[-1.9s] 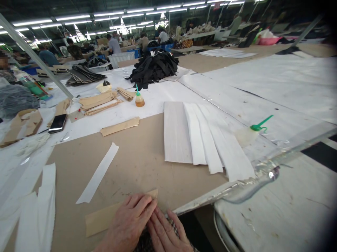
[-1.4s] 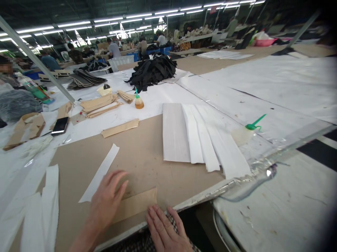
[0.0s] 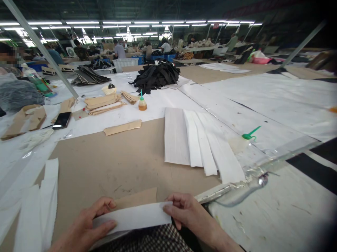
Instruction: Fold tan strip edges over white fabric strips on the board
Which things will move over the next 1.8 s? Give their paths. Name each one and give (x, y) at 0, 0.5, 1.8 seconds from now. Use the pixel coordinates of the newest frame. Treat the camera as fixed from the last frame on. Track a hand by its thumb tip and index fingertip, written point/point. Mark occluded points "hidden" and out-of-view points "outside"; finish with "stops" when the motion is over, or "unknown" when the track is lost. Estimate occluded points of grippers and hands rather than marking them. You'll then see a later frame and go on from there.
white fabric strip: (133, 217) (126, 204) (120, 206)
left hand: (113, 220)/(114, 212) (110, 210)/(107, 208) (99, 211)/(101, 203)
right hand: (163, 205)/(166, 213) (154, 194)/(156, 196) (153, 193)/(157, 197)

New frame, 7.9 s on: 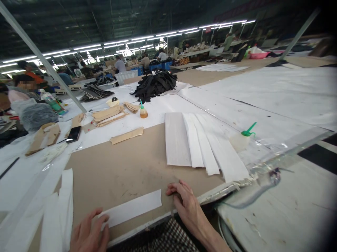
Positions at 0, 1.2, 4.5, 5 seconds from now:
left hand: (110, 221)/(112, 214) (142, 204)/(145, 205) unknown
right hand: (178, 197)/(168, 190) (152, 201)/(148, 200) unknown

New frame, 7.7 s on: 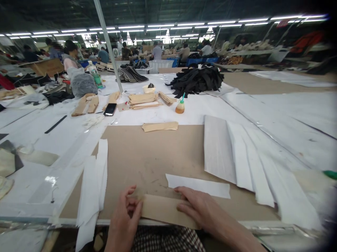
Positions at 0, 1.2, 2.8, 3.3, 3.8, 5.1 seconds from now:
white fabric strip: (198, 185) (192, 185) hidden outside (163, 215) (171, 212)
left hand: (140, 199)/(133, 188) (178, 184)/(174, 173) unknown
right hand: (182, 204)/(175, 194) (174, 226)/(170, 220) unknown

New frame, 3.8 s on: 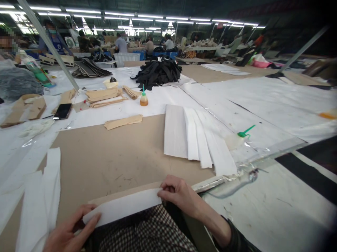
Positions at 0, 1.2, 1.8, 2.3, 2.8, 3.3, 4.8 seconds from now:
white fabric strip: (125, 206) (133, 200) (125, 203) (123, 204) (126, 202) (128, 203) (126, 201)
left hand: (98, 215)/(96, 212) (102, 208)/(99, 212) (90, 209)/(87, 217) (89, 211)/(86, 219) (91, 209)/(86, 218) (98, 215)/(106, 211) (127, 219)/(128, 205)

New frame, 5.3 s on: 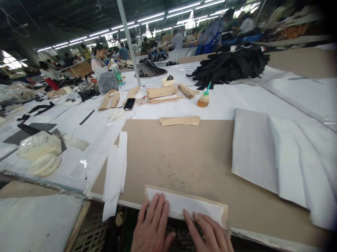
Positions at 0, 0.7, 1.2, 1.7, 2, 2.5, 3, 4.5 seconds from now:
tan strip: (184, 197) (184, 197) (184, 197) (188, 200) (185, 200) (176, 198) (179, 198) (179, 198)
left hand: (173, 228)/(167, 205) (202, 224)/(204, 216) (217, 227)/(224, 222) (155, 195)/(155, 190) (145, 191)/(145, 187) (143, 192)/(141, 185) unknown

